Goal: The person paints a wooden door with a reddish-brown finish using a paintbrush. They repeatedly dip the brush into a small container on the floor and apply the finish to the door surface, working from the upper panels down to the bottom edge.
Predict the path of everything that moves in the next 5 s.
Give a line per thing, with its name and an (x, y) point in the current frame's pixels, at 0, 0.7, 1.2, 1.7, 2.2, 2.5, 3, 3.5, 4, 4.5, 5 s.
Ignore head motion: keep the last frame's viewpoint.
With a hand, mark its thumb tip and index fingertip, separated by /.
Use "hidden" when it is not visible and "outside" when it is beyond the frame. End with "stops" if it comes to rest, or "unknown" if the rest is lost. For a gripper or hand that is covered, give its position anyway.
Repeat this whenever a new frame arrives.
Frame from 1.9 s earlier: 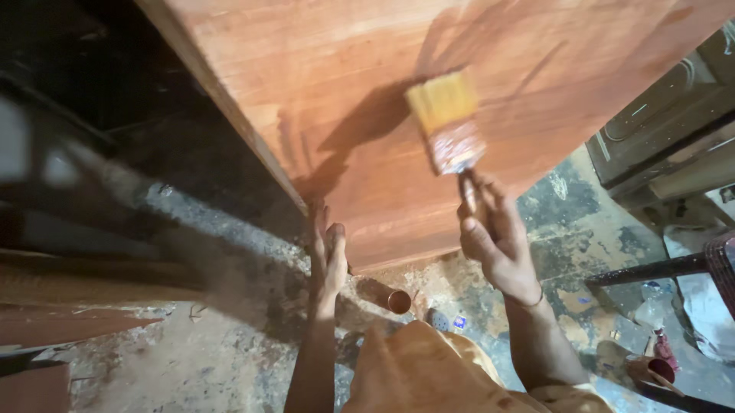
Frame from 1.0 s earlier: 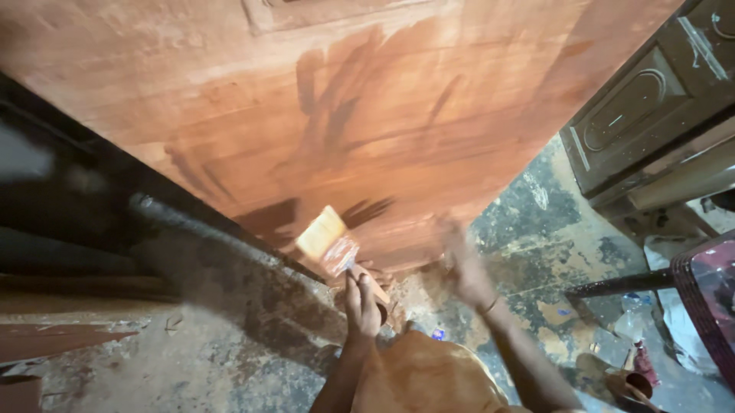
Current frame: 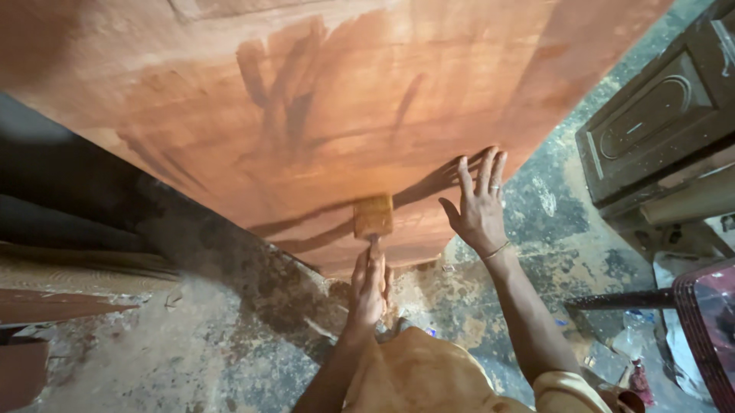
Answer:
wide paintbrush with yellow bristles: (373, 225) (417, 241) (501, 146) (437, 225) (407, 203) (286, 241) (428, 226) (240, 263) (365, 207) (308, 211) (222, 217)
left hand: (375, 262)/(382, 249) (417, 263)/(420, 258) (477, 205)/(486, 176) (433, 247)/(436, 248) (393, 242)/(394, 215) (314, 278)/(307, 263) (404, 272)/(407, 255) (268, 286)/(265, 277) (364, 261)/(365, 246) (335, 256)/(315, 227) (282, 256)/(267, 240)
right hand: (441, 201)/(463, 158) (459, 200)/(471, 160) (479, 209)/(500, 173) (482, 215)/(511, 172) (478, 211)/(508, 169) (457, 206)/(481, 166) (443, 211)/(465, 165) (442, 210)/(468, 162) stops

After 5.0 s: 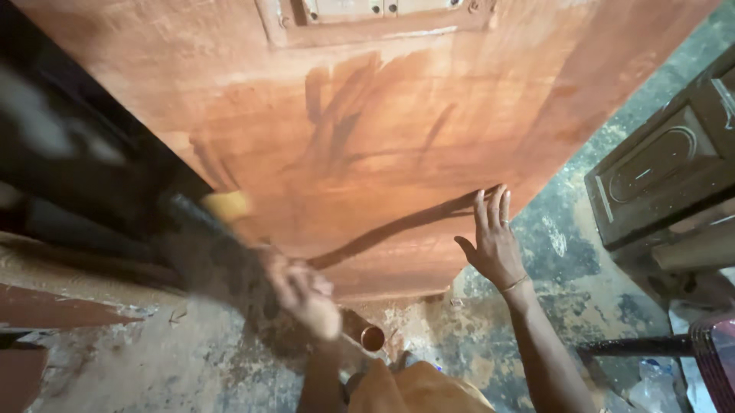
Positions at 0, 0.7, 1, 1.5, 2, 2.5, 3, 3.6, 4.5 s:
wide paintbrush with yellow bristles: (248, 229) (363, 185) (193, 218) (229, 176) (197, 191) (135, 181) (350, 264) (372, 209) (357, 240)
left hand: (301, 271)/(287, 254) (358, 248)/(359, 220) (240, 260)/(213, 238) (260, 232)/(229, 204) (228, 245)/(199, 218) (191, 245)/(156, 216) (347, 295)/(340, 270) (367, 258)/(365, 229) (352, 280)/(347, 259)
right hand: (455, 238)/(482, 188) (455, 243)/(479, 192) (462, 224)/(473, 188) (413, 139)/(419, 103) (412, 143)/(421, 106) (413, 144)/(421, 105) (409, 145)/(415, 112) (411, 144)/(416, 112) (413, 150)/(421, 113)

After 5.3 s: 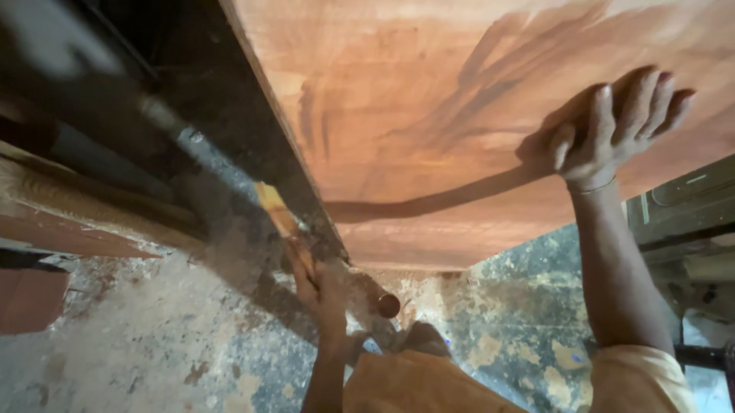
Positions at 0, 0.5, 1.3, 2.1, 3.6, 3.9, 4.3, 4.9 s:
wide paintbrush with yellow bristles: (285, 223) (467, 217) (500, 210) (404, 177) (396, 340) (401, 325) (430, 273) (461, 262)
left hand: (335, 271)/(309, 249) (448, 263)/(448, 238) (463, 273)/(464, 240) (408, 247)/(395, 212) (363, 310)/(360, 288) (372, 301)/(370, 277) (386, 282)/(382, 255) (377, 266)/(366, 241)
right hand: (567, 136)/(601, 86) (563, 133)/(591, 90) (570, 134)/(599, 87) (567, 141)/(591, 100) (395, 350)/(392, 341) (411, 341)/(408, 330) (445, 284)/(421, 267) (475, 295)/(471, 275)

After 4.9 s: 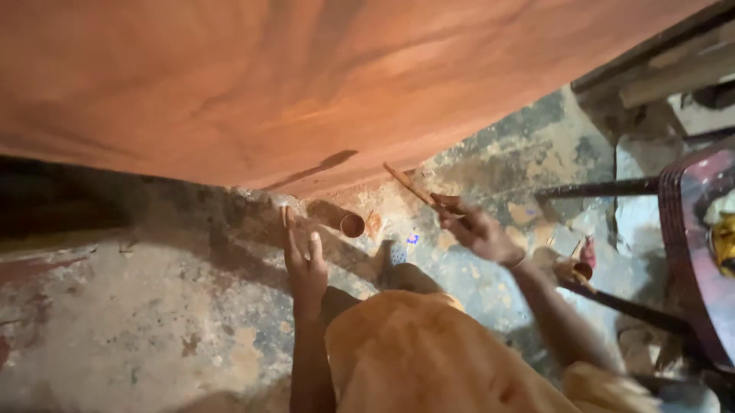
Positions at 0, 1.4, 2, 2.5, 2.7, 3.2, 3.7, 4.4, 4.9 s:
wide paintbrush with yellow bristles: (416, 190) (421, 185) (521, 59) (508, 111) outside (494, 163) outside (528, 151) (321, 180)
left hand: (315, 235)/(289, 210) (319, 162)/(249, 106) (322, 154)/(261, 96) (331, 147)/(282, 95) (329, 146)/(284, 94) (331, 142)/(289, 90) (328, 142)/(286, 85) (308, 139)/(243, 84) (288, 145)/(222, 95)
right hand: (444, 225)/(433, 202) (435, 221)/(430, 197) (522, 133)/(522, 105) (531, 154)/(528, 147) (694, 89)/(724, 49) (507, 192)/(503, 172) (724, 79)/(717, 50) (515, 175)/(518, 162) (351, 212)/(345, 192)

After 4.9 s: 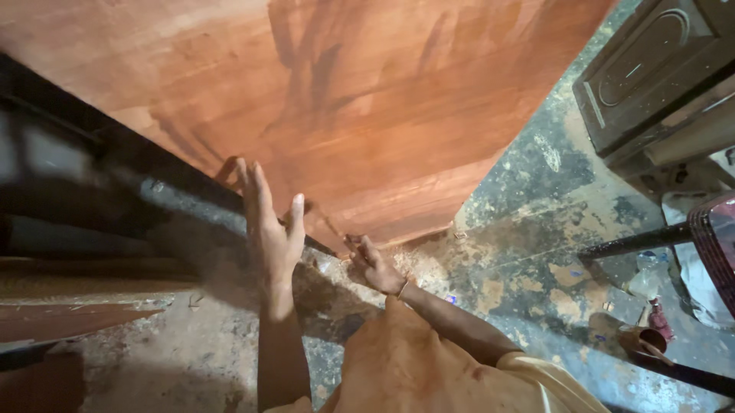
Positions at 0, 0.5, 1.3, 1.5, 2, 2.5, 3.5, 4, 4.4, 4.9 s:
wide paintbrush with yellow bristles: (333, 228) (523, 186) (544, 132) (558, 89) (408, 106) (552, 65) (455, 106) (235, 131) (454, 94) (80, 212)
left hand: (299, 197)/(252, 163) (301, 208)/(255, 174) (290, 200)/(239, 164) (286, 200)/(233, 163) (249, 208)/(193, 176) (279, 197)/(218, 161) (237, 210)/(189, 172) (132, 232)/(121, 186) (187, 218)/(168, 175) (143, 246)/(143, 213)
right hand: (360, 256)/(354, 238) (509, 216)/(520, 200) (561, 171)/(553, 163) (532, 159)/(555, 121) (460, 173)/(448, 148) (519, 153)/(547, 110) (460, 164)/(464, 132) (296, 188)/(276, 170) (438, 156)/(448, 124) (145, 270)/(126, 232)

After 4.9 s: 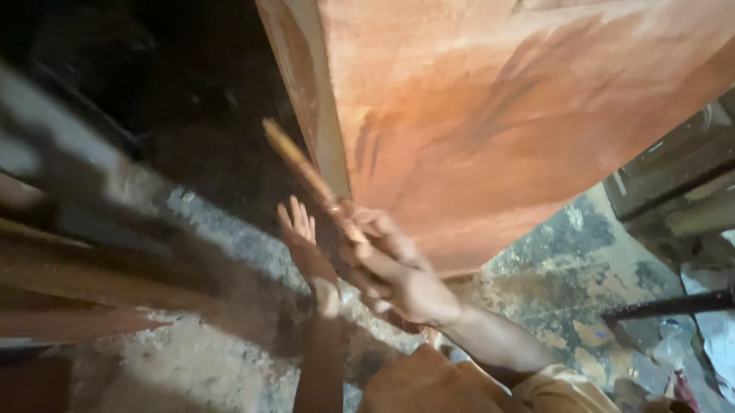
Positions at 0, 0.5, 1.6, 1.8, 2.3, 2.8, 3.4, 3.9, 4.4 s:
wide paintbrush with yellow bristles: (316, 184) (359, 234) (401, 199) (491, 110) (428, 244) (557, 139) (620, 197) (459, 208) (682, 171)
left hand: (294, 231)/(280, 202) (307, 228)/(302, 194) (330, 231)/(326, 198) (350, 220)/(346, 193) (382, 221)/(368, 194) (406, 218)/(384, 189) (412, 219)/(394, 189) (402, 216)/(378, 188) (397, 218)/(370, 189)
right hand: (362, 246)/(347, 209) (379, 273)/(378, 226) (436, 243)/(427, 209) (506, 217)/(512, 158) (439, 268)/(431, 250) (559, 219)/(578, 171) (611, 229)/(595, 212) (495, 247)/(474, 231) (661, 206)/(660, 194)

